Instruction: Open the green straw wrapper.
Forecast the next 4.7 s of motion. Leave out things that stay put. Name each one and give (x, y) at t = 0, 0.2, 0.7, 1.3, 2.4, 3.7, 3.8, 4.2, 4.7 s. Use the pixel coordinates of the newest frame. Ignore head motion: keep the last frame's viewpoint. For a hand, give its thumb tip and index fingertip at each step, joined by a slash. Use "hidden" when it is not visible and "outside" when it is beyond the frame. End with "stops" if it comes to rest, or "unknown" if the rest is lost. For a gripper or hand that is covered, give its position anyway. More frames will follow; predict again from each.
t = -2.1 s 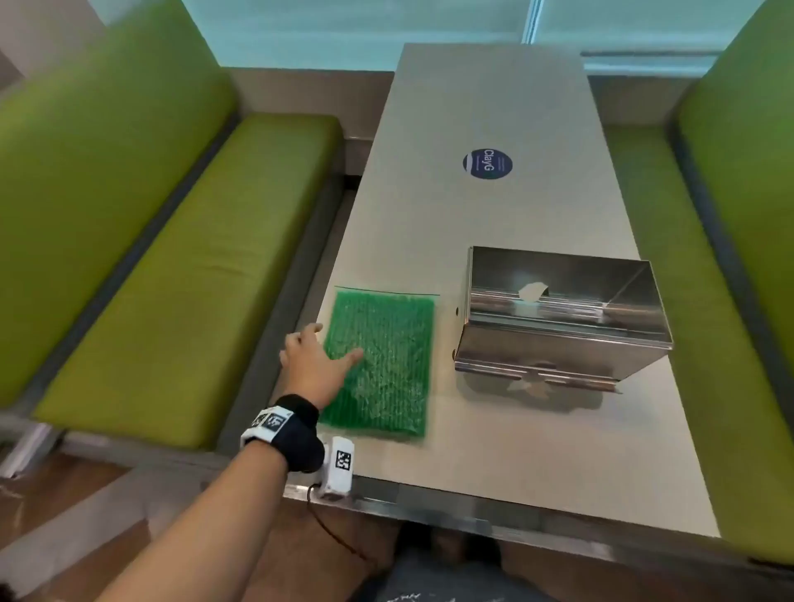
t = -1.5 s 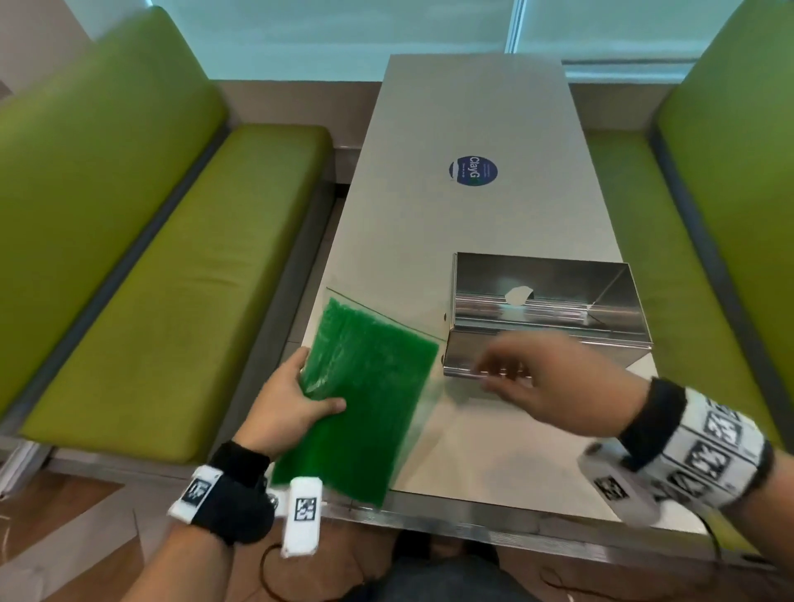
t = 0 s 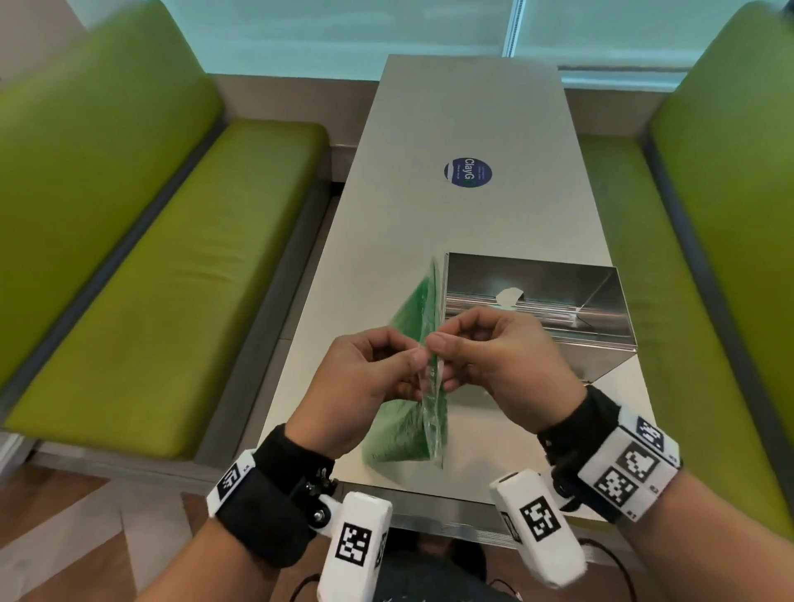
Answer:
clear plastic zip bag: (418, 372) (420, 374) (415, 363) (390, 365) (447, 370) (473, 388) (472, 385) (465, 360) (453, 340)
bundle of green straws: (409, 379) (415, 380) (414, 360) (396, 366) (449, 363) (469, 352) (475, 354) (469, 335) (472, 298)
left hand: (421, 358)/(423, 363) (414, 353)/(408, 362) (372, 358)/(332, 292) (400, 400)/(388, 326) (467, 387)/(451, 315) (445, 397)/(433, 311) (462, 403)/(444, 308) (481, 405)/(467, 340) (455, 403)/(435, 347)
right hand: (433, 342)/(438, 341) (437, 346)/(449, 343) (482, 322)/(491, 316) (464, 318)/(462, 293) (427, 419)/(431, 336) (447, 401)/(461, 326) (446, 392)/(459, 332) (474, 309)/(482, 279) (453, 368)/(472, 294)

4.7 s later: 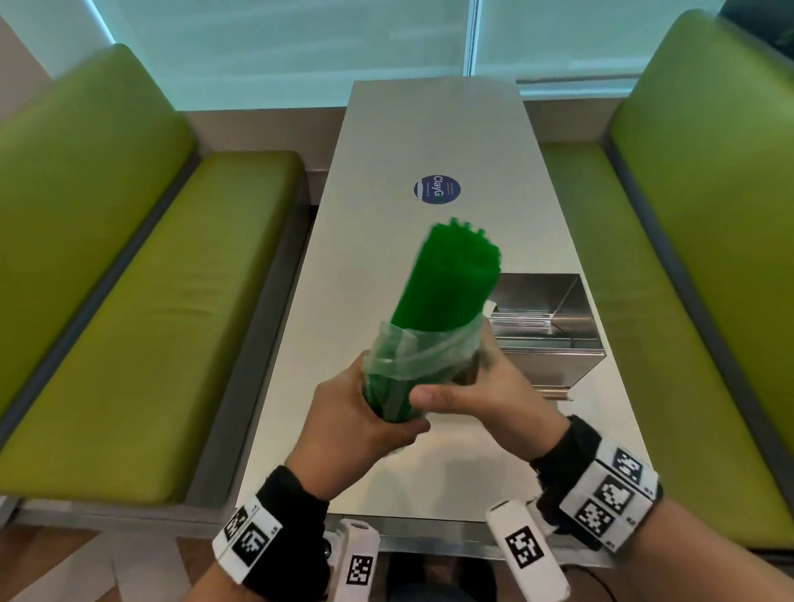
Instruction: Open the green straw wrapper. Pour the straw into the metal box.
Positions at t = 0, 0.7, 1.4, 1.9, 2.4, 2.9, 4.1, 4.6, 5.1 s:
clear plastic zip bag: (419, 362) (394, 358) hidden hidden hidden hidden (363, 316) stops
bundle of green straws: (434, 320) (442, 311) hidden hidden hidden (468, 311) (468, 311) (468, 311) (462, 319)
left hand: (427, 425)/(404, 371) (371, 376)/(373, 333) unknown
right hand: (417, 392)/(435, 315) (411, 356)/(409, 325) unknown

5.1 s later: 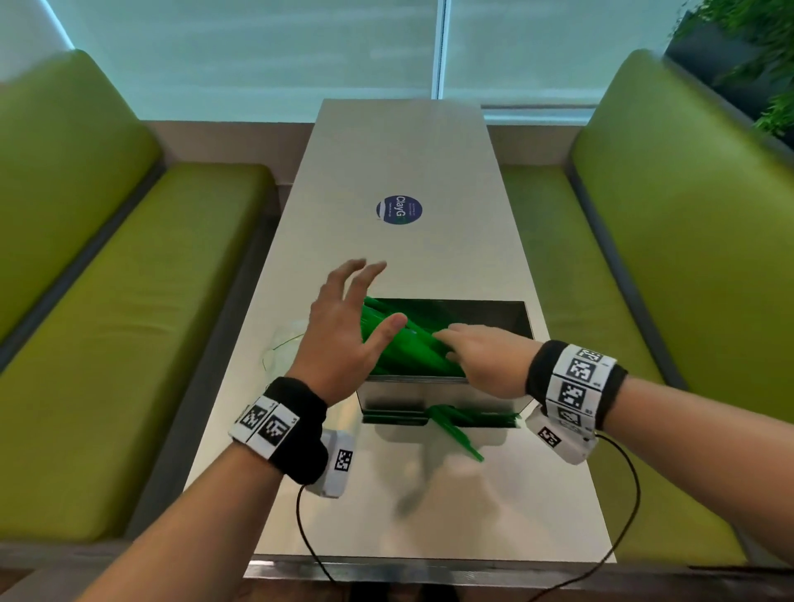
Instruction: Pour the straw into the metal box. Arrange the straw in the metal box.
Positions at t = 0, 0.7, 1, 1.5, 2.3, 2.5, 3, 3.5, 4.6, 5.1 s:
bundle of green straws: (412, 344) (435, 342) (437, 356) (441, 360) (449, 366) (449, 366) (431, 355) (430, 350) (448, 360) (450, 361)
left hand: (398, 312)/(385, 265) (433, 351)/(412, 352) (432, 350)/(412, 353) (430, 354)/(412, 355) (434, 357)/(416, 362) (439, 365)/(421, 328) (420, 331)/(371, 267) (413, 323)/(390, 282) (441, 334)/(433, 320) (444, 335)/(425, 337)
right hand: (458, 359)/(438, 347) (458, 327)/(441, 309) (441, 338)/(446, 339) (435, 342)/(424, 324) (434, 347)/(444, 342) (439, 343)/(423, 336) (428, 332)/(433, 328) (421, 295)/(425, 306) (454, 273)/(447, 279) (462, 221)/(456, 220)

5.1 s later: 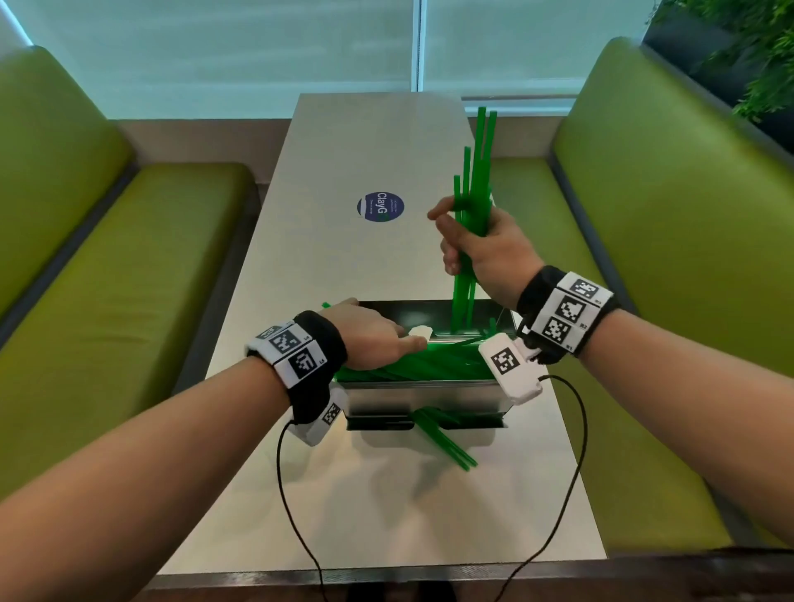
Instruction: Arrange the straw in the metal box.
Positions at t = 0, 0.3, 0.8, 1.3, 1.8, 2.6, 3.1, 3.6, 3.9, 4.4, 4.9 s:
bundle of green straws: (434, 362) (430, 359) (438, 360) (433, 356) (431, 356) (436, 357) (433, 356) (430, 359) (433, 357) (437, 353) (425, 342)
single green straw: hidden hidden hidden hidden hidden hidden (401, 296) (363, 297) (356, 314) (348, 335) (341, 351)
left hand: (425, 338)/(407, 339) (420, 345)/(398, 350) (417, 340)/(392, 347) (406, 330)/(368, 351) (401, 327)/(364, 350) (400, 336)/(368, 353) (400, 332)/(367, 352) (403, 334)/(371, 351) (402, 333)/(368, 355) (399, 334)/(368, 358) (402, 340)/(372, 364)
right hand: (438, 219)/(433, 219) (417, 273)/(405, 259) (427, 308)/(412, 308) (414, 342)/(432, 328) (486, 361)/(465, 349) (427, 320)/(419, 316) (431, 288)/(429, 284) (391, 287)/(381, 291) (402, 284)/(392, 278) (408, 250)/(405, 245) (381, 319)/(383, 318)

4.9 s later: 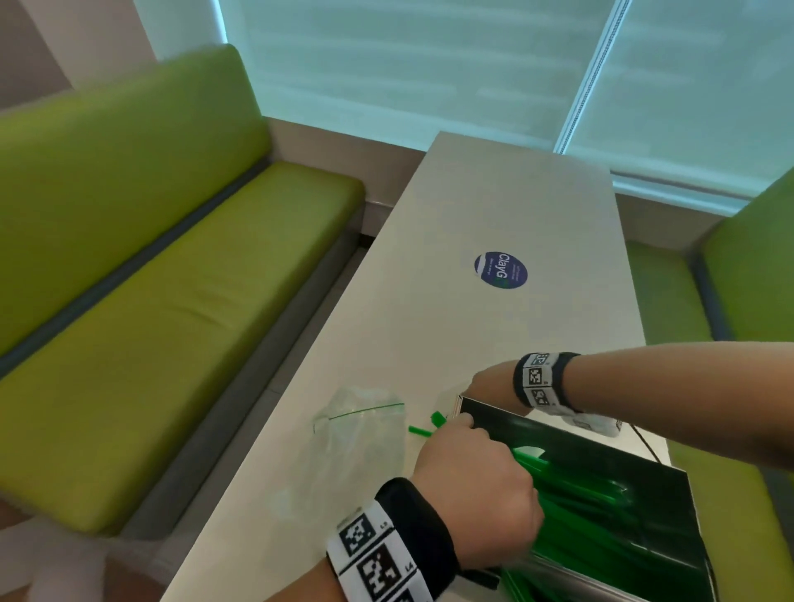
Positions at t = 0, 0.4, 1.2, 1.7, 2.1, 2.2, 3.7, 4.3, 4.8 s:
bundle of green straws: (577, 515) (574, 512) (585, 529) (575, 528) (573, 530) (575, 533) (551, 499) (585, 508) (565, 514)
single green straw: (424, 432) (438, 404) (585, 327) hidden hidden hidden hidden hidden hidden
left hand: (540, 493)/(490, 509) (536, 488)/(491, 510) (537, 483)/(481, 492) (544, 481)/(489, 491) (546, 478)/(490, 490) (543, 470)/(489, 484) (549, 542)/(524, 511) (542, 519)/(497, 483) (540, 520)/(511, 487)
right hand: (483, 413)/(483, 410) (483, 412)/(478, 410) (585, 349)/(570, 320) (577, 478)/(546, 460) (578, 479)/(552, 463) (591, 486)/(543, 467) (563, 506)/(539, 487) (584, 443)/(562, 433) (553, 463)/(527, 436)

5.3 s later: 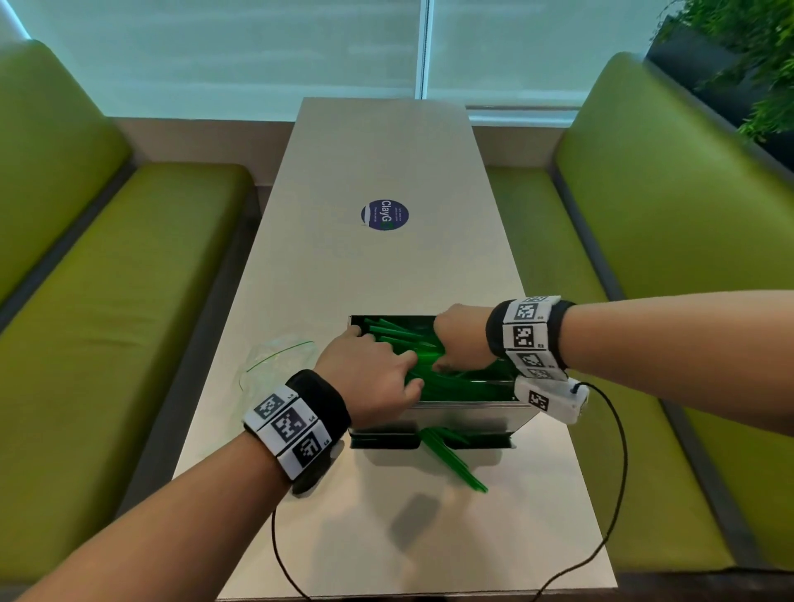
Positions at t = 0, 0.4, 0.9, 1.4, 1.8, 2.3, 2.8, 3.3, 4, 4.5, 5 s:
bundle of green straws: (434, 370) (437, 376) (436, 375) (422, 364) (423, 362) (436, 360) (423, 338) (425, 370) (433, 376) stops
left hand: (419, 375)/(390, 372) (417, 375)/(387, 370) (427, 381)/(407, 310) (410, 374)/(353, 274) (410, 372)/(385, 321) (403, 373)/(397, 342) (404, 357)/(375, 382) (405, 356)/(373, 386) (404, 357)/(376, 386) (402, 357)/(384, 378) (403, 359)/(377, 382)
right hand: (431, 363)/(461, 354) (435, 349)/(431, 351) (412, 372)/(400, 359) (422, 374)/(412, 369) (422, 366)/(412, 357) (436, 346)/(426, 353) (388, 295)/(382, 279) (434, 377)/(443, 347) (429, 349)/(439, 336) (376, 335)/(393, 323) (362, 315)/(373, 314)

